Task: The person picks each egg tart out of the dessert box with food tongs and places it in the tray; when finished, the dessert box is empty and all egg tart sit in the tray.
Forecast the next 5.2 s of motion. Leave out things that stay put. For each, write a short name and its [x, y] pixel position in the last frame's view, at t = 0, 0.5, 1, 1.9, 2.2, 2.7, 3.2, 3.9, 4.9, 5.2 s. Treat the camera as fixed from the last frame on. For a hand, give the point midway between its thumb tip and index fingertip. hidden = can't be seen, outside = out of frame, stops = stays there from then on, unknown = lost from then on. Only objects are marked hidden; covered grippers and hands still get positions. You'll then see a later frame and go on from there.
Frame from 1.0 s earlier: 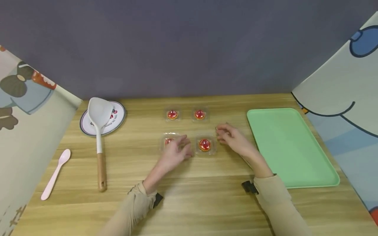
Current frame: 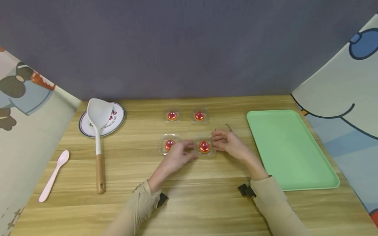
clear plastic dessert box lid: [204, 147] [203, 148] [202, 147] [202, 146] [202, 145] [202, 144] [202, 143] [202, 138] [211, 142] [216, 152]
left hand: [198, 149] [196, 150] [196, 149] [196, 148] [196, 147] [194, 146] [194, 144] [194, 142] [201, 143] [208, 153]
right hand: [215, 139] [213, 142] [212, 142] [212, 141] [212, 140] [212, 140] [213, 137] [214, 131] [222, 134] [227, 144]

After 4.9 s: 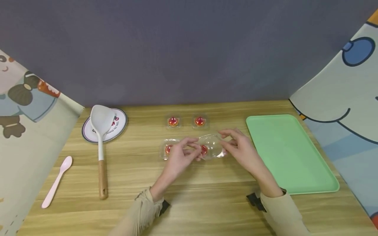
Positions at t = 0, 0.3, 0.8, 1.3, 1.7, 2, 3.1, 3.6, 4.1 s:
clear plastic dessert box lid: [211, 146] [216, 156] [221, 166] [222, 169] [223, 170] [223, 170] [227, 167] stops
left hand: [201, 147] [209, 157] [212, 167] [215, 168] [216, 169] [216, 168] [160, 142] [159, 145] [162, 151]
right hand: [222, 138] [227, 148] [231, 158] [230, 163] [229, 161] [229, 159] [202, 135] [184, 138] [183, 142]

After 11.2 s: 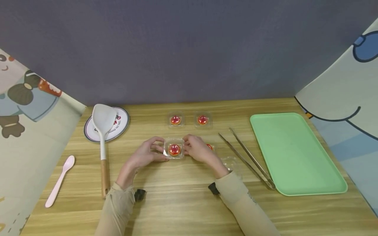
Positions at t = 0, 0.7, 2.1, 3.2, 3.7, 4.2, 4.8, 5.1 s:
clear plastic dessert box lid: [174, 149] [174, 148] [154, 143] [150, 149] stops
left hand: [167, 151] [167, 152] [145, 138] [141, 144] stops
right hand: [184, 144] [182, 143] [164, 134] [156, 148] [153, 151] [155, 151] [156, 150] [159, 146]

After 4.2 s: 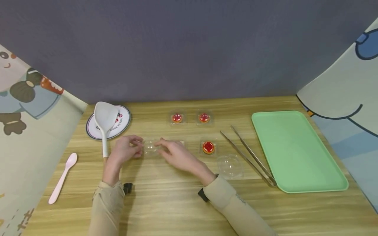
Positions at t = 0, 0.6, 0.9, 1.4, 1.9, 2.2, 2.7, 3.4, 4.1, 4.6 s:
left hand: [142, 146] [143, 146] [142, 144] [143, 128] [160, 118] [166, 117] [170, 120] stops
right hand: [157, 149] [158, 148] [161, 144] [178, 119] [187, 109] [187, 106] [189, 110] [187, 118] stops

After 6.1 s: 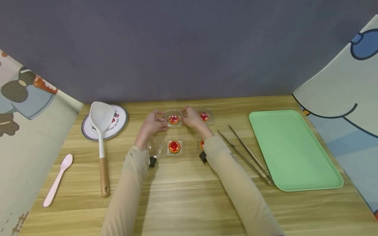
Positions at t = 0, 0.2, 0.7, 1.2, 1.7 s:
clear plastic dessert box lid: [174, 118] [174, 118] [174, 118] [168, 113] [164, 112]
left hand: [167, 120] [167, 121] [168, 122] [161, 117] [154, 110]
right hand: [183, 116] [183, 114] [183, 113] [180, 107] [175, 102]

